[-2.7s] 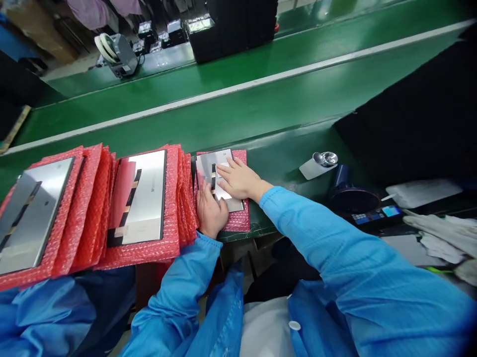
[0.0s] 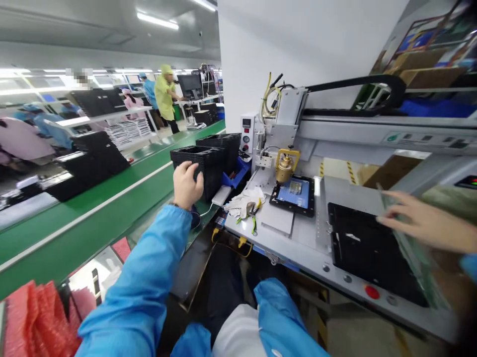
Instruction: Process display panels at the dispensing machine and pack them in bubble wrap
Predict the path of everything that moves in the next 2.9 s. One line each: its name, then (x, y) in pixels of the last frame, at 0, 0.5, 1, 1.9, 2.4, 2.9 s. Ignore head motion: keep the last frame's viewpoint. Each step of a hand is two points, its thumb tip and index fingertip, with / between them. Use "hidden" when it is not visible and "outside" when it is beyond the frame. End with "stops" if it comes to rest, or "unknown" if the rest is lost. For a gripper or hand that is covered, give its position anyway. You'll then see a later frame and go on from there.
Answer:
green fixture cover frame: hidden hidden (440, 258) (460, 252) (366, 233) (366, 233)
black plastic tablet frame: (370, 253) (370, 253) (360, 240) outside (416, 292) (234, 218)
black plastic tablet frame: (195, 152) (235, 168) (302, 196) (380, 240) (365, 233) (365, 233)

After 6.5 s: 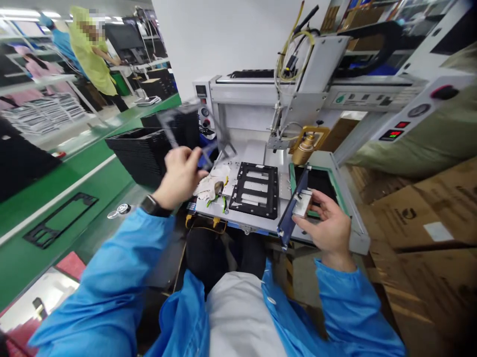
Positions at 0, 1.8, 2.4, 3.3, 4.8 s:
white wiping cloth: (59, 303) (59, 303) (77, 298) (81, 312) (66, 301)
black plastic tablet frame: (194, 134) (244, 200) hidden hidden hidden
blue fixture plate with metal block: (296, 205) (245, 198) hidden hidden hidden
left hand: (216, 183)/(213, 163) (105, 314)/(104, 306) (122, 307)/(113, 303) (119, 313)/(107, 304) (125, 313)/(110, 299)
right hand: (292, 213)/(308, 189) (185, 241)/(180, 243) (91, 293)/(98, 291) (121, 303)/(108, 301) (101, 302)/(89, 292)

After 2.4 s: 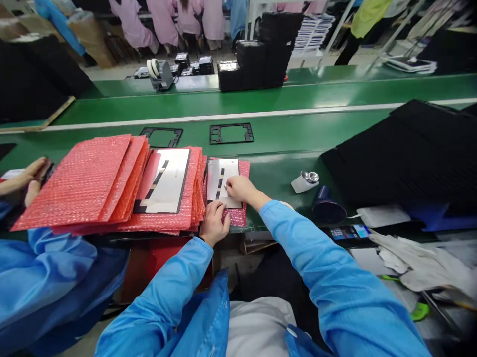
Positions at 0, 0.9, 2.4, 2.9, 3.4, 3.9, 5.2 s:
white wiping cloth: (227, 186) (229, 201) (223, 182) (225, 184) (228, 192) (229, 186) (226, 182)
right hand: (226, 187)/(227, 189) (231, 214)/(226, 201) (224, 197)/(223, 183) (228, 201)/(225, 189) (230, 201)/(227, 190) (232, 190)/(227, 184) (228, 198)/(227, 185)

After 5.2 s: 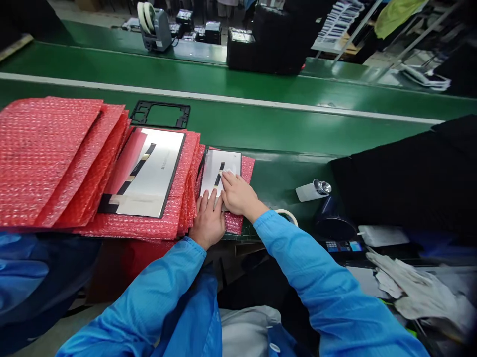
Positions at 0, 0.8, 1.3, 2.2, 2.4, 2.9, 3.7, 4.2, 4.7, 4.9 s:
white wiping cloth: (223, 176) (226, 171) (231, 178) (238, 167) (240, 176) (238, 167) (245, 170) (249, 172) (247, 170) (249, 176)
right hand: (222, 195)/(223, 179) (213, 191)/(224, 174) (216, 188)/(227, 172) (221, 185)/(233, 170) (221, 187)/(232, 171) (220, 187)/(231, 172) (233, 187)/(240, 169) (237, 181)/(243, 166) (236, 181)/(242, 167) (241, 189)/(246, 172)

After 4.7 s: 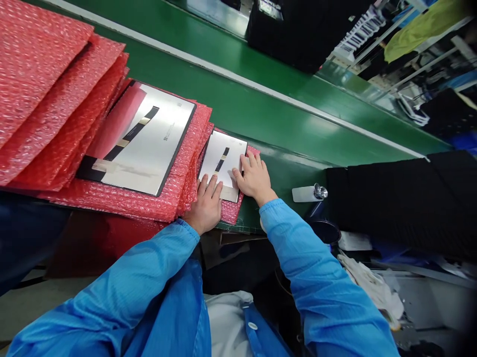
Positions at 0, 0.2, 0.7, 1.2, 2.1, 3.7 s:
white wiping cloth: (245, 161) (246, 167) (249, 172) (232, 185) (226, 170) (227, 183)
right hand: (233, 170)/(241, 157) (236, 179)/(244, 162) (252, 173)/(249, 174) (223, 201)/(229, 179) (215, 182)/(226, 164) (213, 193)/(227, 173)

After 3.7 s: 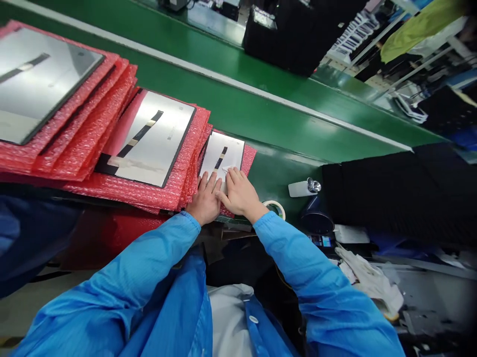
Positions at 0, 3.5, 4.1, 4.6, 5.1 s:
white wiping cloth: (227, 181) hidden (229, 172) (229, 172) (234, 166)
black plastic tablet frame: hidden hidden hidden (326, 219) (241, 115)

